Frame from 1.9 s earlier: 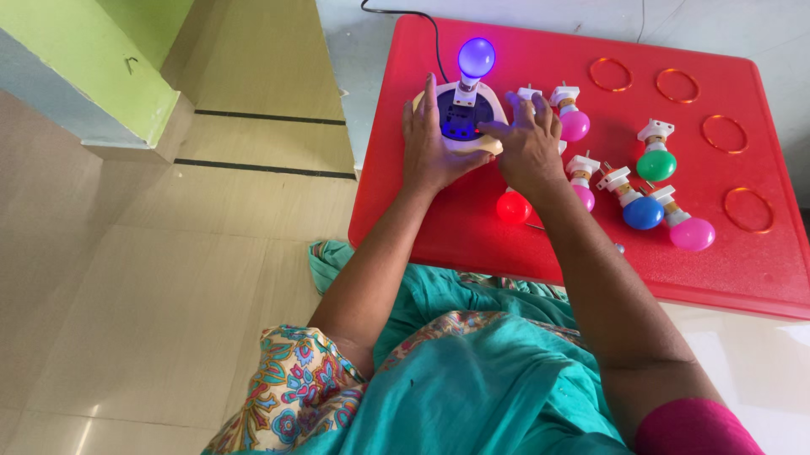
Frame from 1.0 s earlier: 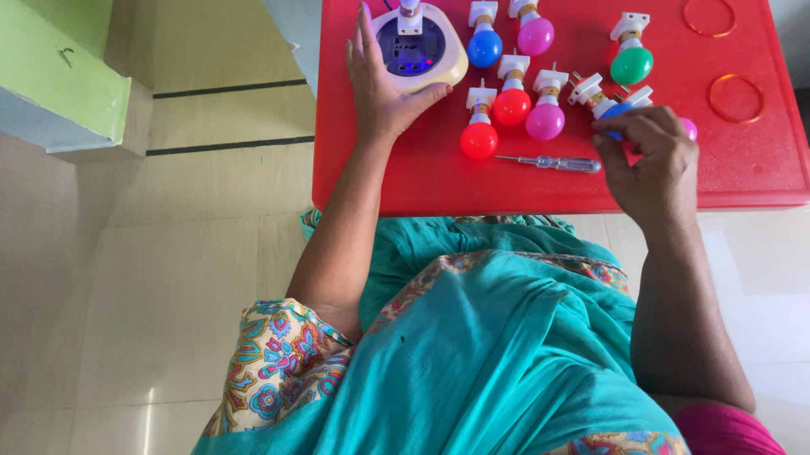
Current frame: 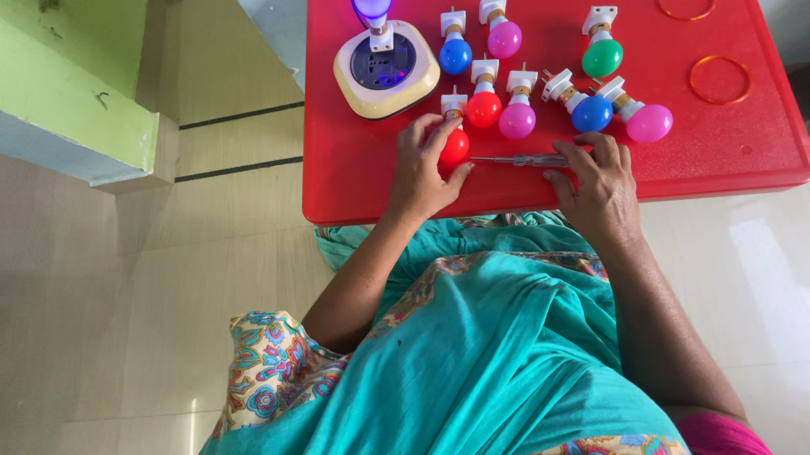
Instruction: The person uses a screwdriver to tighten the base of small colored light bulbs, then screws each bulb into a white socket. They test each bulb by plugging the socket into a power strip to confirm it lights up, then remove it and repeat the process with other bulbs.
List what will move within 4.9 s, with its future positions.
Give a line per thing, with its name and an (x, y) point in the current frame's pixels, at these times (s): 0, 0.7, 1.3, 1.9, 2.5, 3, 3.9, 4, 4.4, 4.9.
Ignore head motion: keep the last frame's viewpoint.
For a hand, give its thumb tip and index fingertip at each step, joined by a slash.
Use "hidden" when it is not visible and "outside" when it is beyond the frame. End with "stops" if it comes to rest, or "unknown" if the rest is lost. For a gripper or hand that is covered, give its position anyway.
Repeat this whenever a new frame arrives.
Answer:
red light bulb: (454, 145) (522, 143) (555, 127) (537, 134) (551, 109) (442, 114) (420, 102) stops
white plug-in bulb socket: (454, 106) (512, 93) (502, 134) (500, 140) (458, 103) (415, 90) (433, 91) (434, 91) (465, 111) (462, 118)
clear-handled tester screwdriver: (525, 161) (525, 161) (525, 161) (525, 161) (525, 161) (525, 161) (525, 161) (525, 161) (516, 144) (544, 116)
left hand: (470, 169)/(457, 118) (521, 175)/(513, 137) (504, 157)/(504, 110) (494, 162)/(496, 118) (454, 119)/(444, 80) (410, 100)/(389, 72) (429, 108)/(403, 73) (430, 109)/(406, 73) (450, 126)/(447, 80) (435, 120)/(459, 86)
right hand: (549, 177)/(559, 144) (524, 157)/(537, 119) (547, 150)/(564, 103) (536, 151)/(553, 112) (552, 127)/(586, 83) (460, 141)/(444, 98) (526, 108)/(530, 93) (526, 138)/(532, 123) (555, 159)/(561, 143) (589, 128)/(616, 96)

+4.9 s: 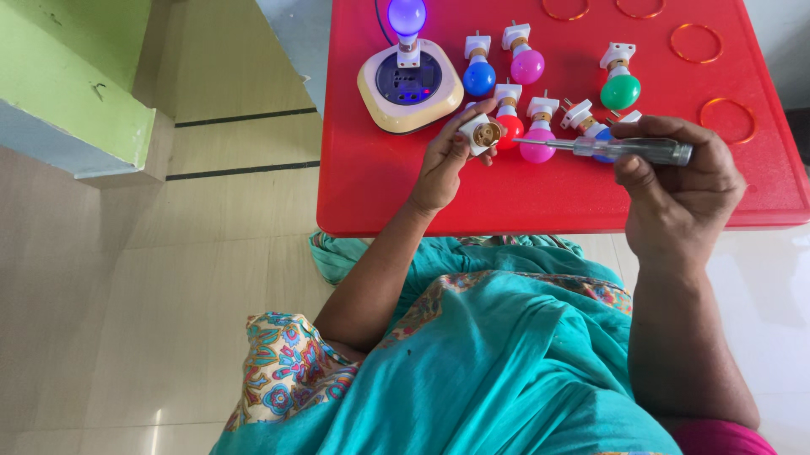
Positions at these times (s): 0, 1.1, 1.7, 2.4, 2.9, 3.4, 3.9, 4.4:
clear-handled tester screwdriver: (607, 149) (540, 152) (530, 147) (543, 140) (569, 118) (604, 122) (579, 130) (566, 133)
left hand: (464, 136)/(487, 104) (463, 136)/(496, 119) (463, 133)/(498, 116) (465, 135)/(497, 117) (491, 155)/(481, 114) (494, 158)/(479, 116) (498, 162)/(484, 120) (500, 164)/(490, 119)
right hand: (623, 158)/(652, 129) (548, 159)/(575, 144) (537, 147)/(565, 134) (542, 141)/(579, 124) (594, 109)/(628, 78) (641, 119)/(694, 95) (604, 125)/(649, 102) (601, 129)/(642, 105)

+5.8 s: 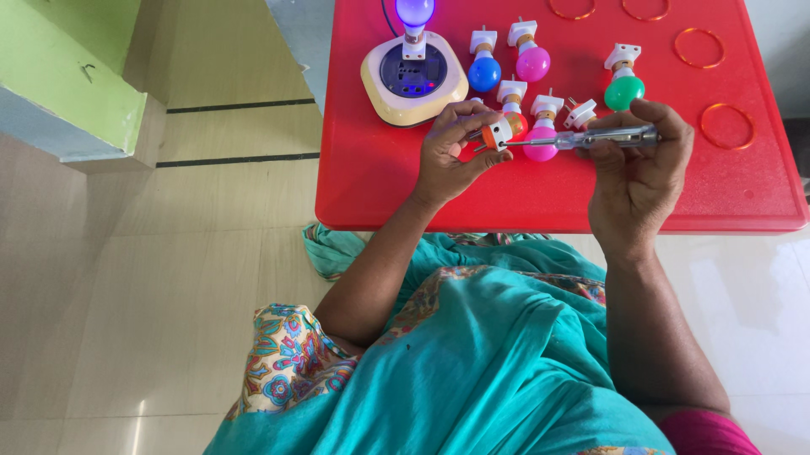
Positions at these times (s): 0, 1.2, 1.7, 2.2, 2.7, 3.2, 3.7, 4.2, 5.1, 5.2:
white plug-in bulb socket: (499, 134) (503, 135) (492, 123) (467, 111) (463, 109) (468, 112) (463, 110) stops
clear-handled tester screwdriver: (583, 139) (575, 147) (598, 142) (580, 146) (538, 145) (528, 147) (523, 151) (533, 148) (527, 147) (525, 146)
left hand: (508, 159)/(499, 115) (510, 162)/(504, 117) (497, 147)/(486, 104) (444, 114)/(475, 92) (437, 113)/(473, 105) (446, 120)/(471, 113) (443, 116)/(461, 110) (434, 109)/(466, 110) stops
right hand: (599, 140)/(636, 116) (576, 148)/(615, 129) (608, 142)/(655, 120) (596, 156)/(638, 133) (543, 156)/(579, 138) (533, 152)/(559, 147) (526, 157)/(555, 157) (537, 156)/(566, 155) (528, 156)/(556, 155) (527, 157)/(554, 155)

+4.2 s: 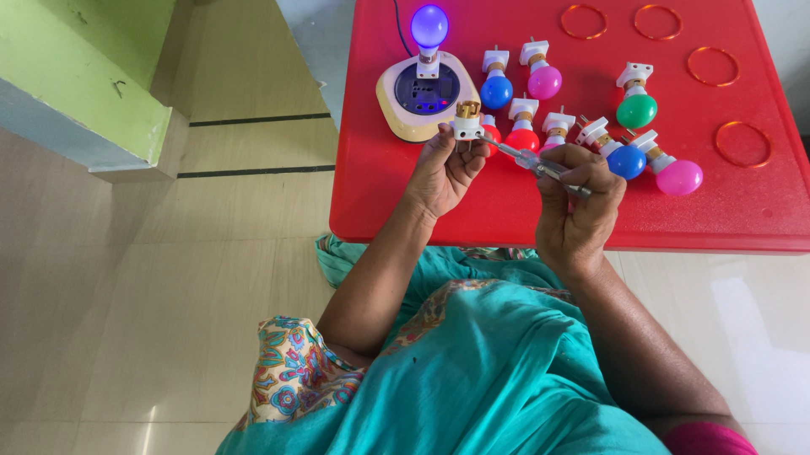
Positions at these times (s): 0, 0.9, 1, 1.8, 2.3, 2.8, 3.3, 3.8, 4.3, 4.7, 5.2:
red light bulb: (487, 136) (487, 136) (487, 136) (487, 136) (487, 136) (487, 136) (487, 136) (487, 136) (487, 136) (474, 142) (514, 135)
white plug-in bulb socket: (467, 123) (468, 124) (469, 124) (469, 126) (465, 123) (470, 126) (455, 122) (448, 124) (422, 129) (433, 127) (458, 140)
clear-handled tester screwdriver: (539, 167) (534, 166) (533, 165) (526, 164) (518, 168) (515, 165) (610, 138) (613, 205) (593, 196) (538, 192) (538, 192)
left hand: (442, 125)/(475, 126) (444, 126)/(471, 129) (441, 124)/(473, 130) (442, 121)/(470, 130) (439, 120)/(468, 126) (440, 120)/(471, 132) (430, 123)/(460, 124) (429, 127)/(458, 120) (395, 130)/(430, 118) (407, 132)/(438, 114) (446, 150)/(456, 111)
right hand: (543, 174)/(572, 174) (535, 174)/(562, 174) (534, 175)/(560, 173) (528, 174)/(552, 170) (523, 180)/(547, 179) (521, 173)/(545, 171) (626, 146)/(667, 156) (621, 219)/(629, 217) (604, 201)/(601, 195) (473, 164)/(484, 116) (538, 152)/(553, 103)

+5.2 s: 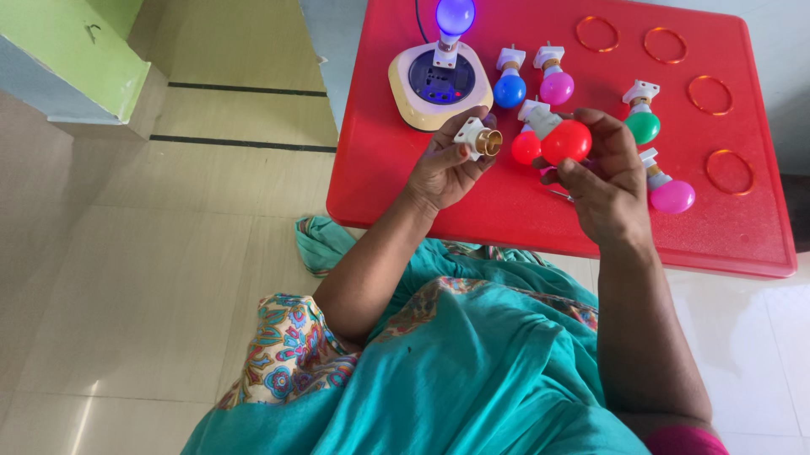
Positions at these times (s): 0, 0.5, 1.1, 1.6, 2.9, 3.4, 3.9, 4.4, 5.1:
red light bulb: (562, 139) (561, 168) (564, 163) (564, 164) (576, 166) (503, 173) (496, 170) stops
white plug-in bulb socket: (477, 139) (503, 152) (512, 156) (516, 160) (533, 144) (512, 139) (511, 132) stops
red bulb with white socket: (526, 136) (526, 136) (526, 136) (526, 136) (526, 136) (526, 136) (526, 136) (543, 132) (559, 163)
left hand: (466, 147)/(479, 109) (492, 172)/(498, 130) (508, 179)/(514, 135) (510, 185)/(516, 139) (491, 162)/(485, 90) (451, 135)/(446, 84) (458, 134)/(461, 95) (467, 138)/(478, 110) (520, 187)/(526, 142)
right hand: (562, 161)/(582, 115) (562, 182)/(572, 144) (570, 170)/(577, 138) (568, 174)/(579, 140) (576, 176)/(591, 138) (487, 194)/(501, 155) (517, 165)/(535, 131) (526, 164)/(547, 121) (586, 175)/(574, 139)

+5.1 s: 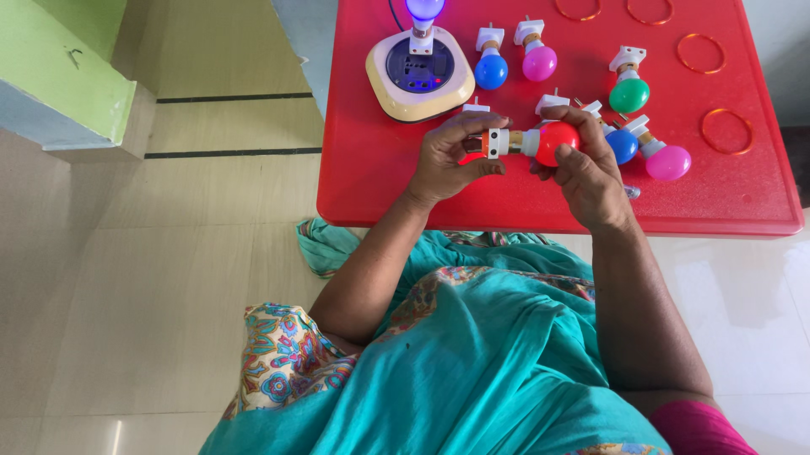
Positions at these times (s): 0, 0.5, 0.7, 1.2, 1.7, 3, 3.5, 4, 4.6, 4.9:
red bulb with white socket: (534, 143) (532, 144) (572, 106) (518, 118) stops
pink light bulb: (540, 147) (540, 147) (540, 147) (540, 147) (540, 147) (559, 143) (557, 142) (564, 142) (621, 118) (557, 127)
white plug-in bulb socket: (552, 104) (552, 104) (552, 104) (552, 104) (552, 104) (508, 150) (503, 147) (500, 144) (483, 132) (482, 132)
left hand: (502, 170)/(502, 124) (503, 171)/(503, 113) (488, 153)/(454, 70) (477, 142)/(442, 70) (474, 145)/(447, 70) (510, 180)/(508, 129) (508, 174)/(505, 127) (502, 169)/(501, 125) (491, 150)/(480, 113) (490, 150)/(479, 115)
right hand: (565, 151)/(551, 116) (566, 152)/(553, 118) (576, 132)/(591, 91) (497, 148)/(519, 106) (547, 152)/(572, 103) (562, 143)/(557, 120) (553, 144)/(554, 120) (565, 142)/(564, 119) (611, 133)/(620, 87) (549, 152)/(560, 104)

